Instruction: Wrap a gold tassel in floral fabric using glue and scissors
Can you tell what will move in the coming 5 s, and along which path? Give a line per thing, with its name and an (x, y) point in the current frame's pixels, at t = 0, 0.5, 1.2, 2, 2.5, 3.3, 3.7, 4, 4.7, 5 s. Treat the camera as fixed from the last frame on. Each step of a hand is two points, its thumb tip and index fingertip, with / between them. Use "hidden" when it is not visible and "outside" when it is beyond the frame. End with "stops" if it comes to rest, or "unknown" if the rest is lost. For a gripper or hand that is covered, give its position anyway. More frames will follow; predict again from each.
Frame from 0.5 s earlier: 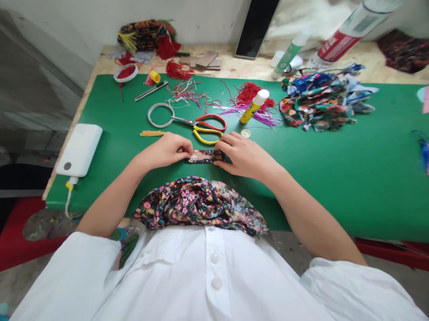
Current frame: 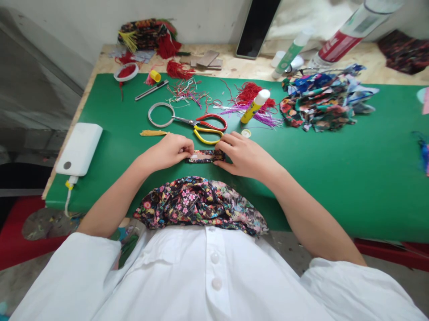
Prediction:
floral fabric-covered card: (204, 156) (203, 156) (204, 156) (215, 157) (216, 156) (215, 154) (214, 156) (215, 159) (214, 158) (215, 155)
left hand: (189, 154)/(191, 157) (188, 153)/(184, 149) (189, 153)/(184, 152) (207, 153)/(198, 157) (209, 160)/(195, 167) (210, 152)/(195, 162) (212, 151)/(202, 158) (213, 155)/(209, 159) (210, 149)/(204, 155) (210, 145)/(207, 145)
right hand: (215, 160)/(217, 153) (213, 161)/(216, 153) (213, 161)/(217, 152) (206, 159)/(217, 163) (207, 156)/(218, 163) (208, 154)/(221, 160) (207, 150)/(216, 156) (204, 157)/(208, 161) (207, 153)/(208, 154) (209, 154)/(214, 157)

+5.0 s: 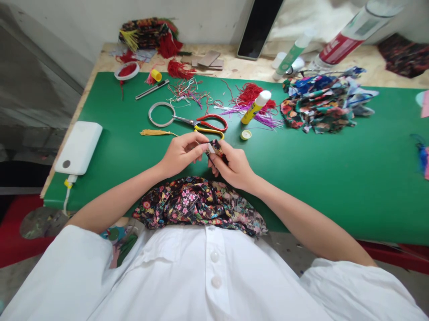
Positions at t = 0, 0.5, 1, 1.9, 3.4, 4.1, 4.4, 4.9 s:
left hand: (210, 146)/(208, 145) (215, 146)/(209, 146) (209, 150)/(208, 146) (204, 135)/(196, 153) (215, 145)/(210, 149) (216, 148)/(191, 164) (214, 145)/(203, 160) (212, 145)/(204, 146)
right hand: (209, 155)/(214, 158) (212, 156)/(209, 156) (212, 157)/(208, 158) (214, 153)/(216, 157) (216, 152)/(211, 146) (215, 152)/(211, 148) (215, 154)/(209, 150) (213, 156)/(210, 157)

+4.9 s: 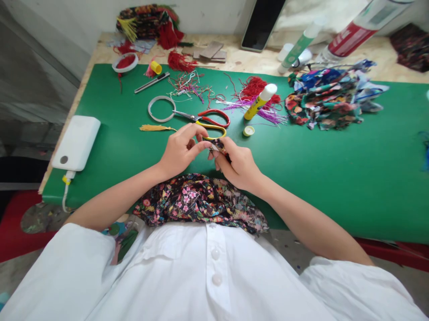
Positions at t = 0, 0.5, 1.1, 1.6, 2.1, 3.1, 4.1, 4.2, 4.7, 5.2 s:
left hand: (215, 141)/(206, 142) (211, 146)/(206, 151) (213, 151)/(208, 148) (213, 149)/(208, 147) (213, 149)/(205, 148) (211, 152)/(206, 151) (211, 151)/(205, 151) (209, 150)/(205, 152) (208, 148)/(205, 154) (207, 142)/(205, 151)

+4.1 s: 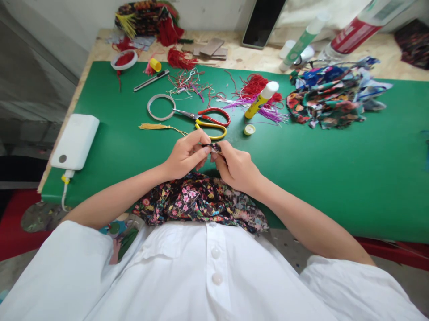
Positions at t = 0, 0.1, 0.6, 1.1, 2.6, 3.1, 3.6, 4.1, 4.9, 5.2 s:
floral fabric-covered card: (216, 149) (216, 149) (214, 150) (214, 149) (213, 144) (218, 148) (227, 141) (223, 147) (218, 151) (218, 151)
white tape backing strip: hidden hidden hidden hidden hidden (209, 139) (219, 148) (204, 144) hidden hidden
left hand: (211, 150)/(205, 150) (210, 149)/(205, 151) (209, 147)/(205, 152) (207, 141)/(205, 150) (210, 138)/(203, 141) (211, 142)/(203, 143) (215, 153)/(208, 154) (194, 146)/(189, 143) (216, 142)/(211, 149) (217, 144)/(212, 149)
right hand: (214, 155)/(213, 158) (214, 155)/(213, 158) (215, 155)/(211, 157) (215, 155)/(212, 156) (213, 150)/(202, 142) (215, 141)/(210, 149) (226, 130)/(220, 138) (221, 137)/(224, 126) (214, 142)/(218, 146) (213, 143)/(222, 150)

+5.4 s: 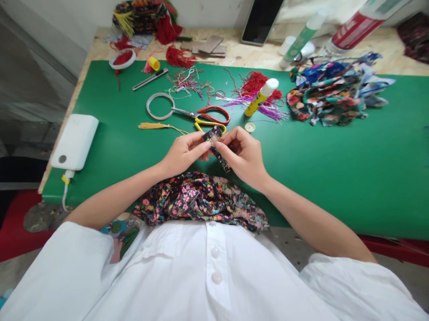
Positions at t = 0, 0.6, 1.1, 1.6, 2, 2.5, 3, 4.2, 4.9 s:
floral fabric-covered card: (218, 150) (217, 152) (216, 153) (216, 152) (215, 151) (216, 153) (218, 153) (218, 153) (202, 140)
left hand: (216, 143)/(212, 148) (212, 135)/(204, 148) (209, 136)/(201, 142) (217, 143)/(212, 145) (219, 143)/(211, 144) (221, 146)/(211, 147) (222, 147)/(211, 146) (221, 146)/(210, 147) (195, 132)/(190, 130)
right hand: (212, 142)/(226, 147) (208, 146)/(220, 143) (210, 149)/(218, 143) (210, 147)/(219, 141) (211, 146)/(219, 141) (209, 145)/(220, 144) (211, 145)/(220, 143) (215, 146)/(222, 144) (222, 135)/(219, 137)

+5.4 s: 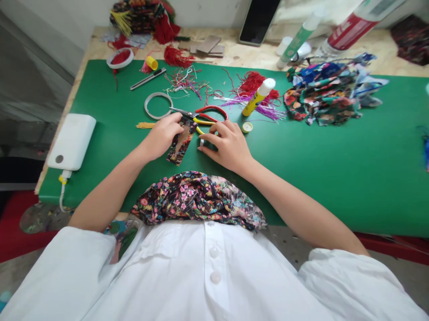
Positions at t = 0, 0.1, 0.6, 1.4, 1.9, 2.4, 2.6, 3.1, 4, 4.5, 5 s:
floral fabric-covered card: (182, 140) (181, 142) (190, 142) (207, 150) (197, 155) (197, 155) (197, 155) (197, 155) (197, 155) (197, 155) (204, 154)
gold tassel: (146, 126) (146, 126) (146, 126) (146, 126) (180, 129) (182, 126) (193, 141) (206, 133) (220, 147) (225, 150) (230, 150)
left hand: (182, 129)/(177, 129) (183, 130)/(176, 130) (197, 136)/(198, 134) (202, 147)/(214, 140) (178, 132)/(181, 126) (170, 124)/(173, 127) (193, 132)/(187, 126) (213, 148)/(204, 135) (204, 150)/(206, 151) (198, 150)/(202, 154) (196, 149)/(199, 152)
right hand: (200, 145)/(200, 137) (200, 144)/(201, 141) (207, 136)/(207, 142) (321, 109)/(322, 105) (332, 103)/(335, 98) (357, 74)/(354, 79) (337, 70)/(307, 97) (203, 150)/(208, 140) (220, 152)/(226, 150) (220, 150)/(225, 152) (222, 153)/(223, 154)

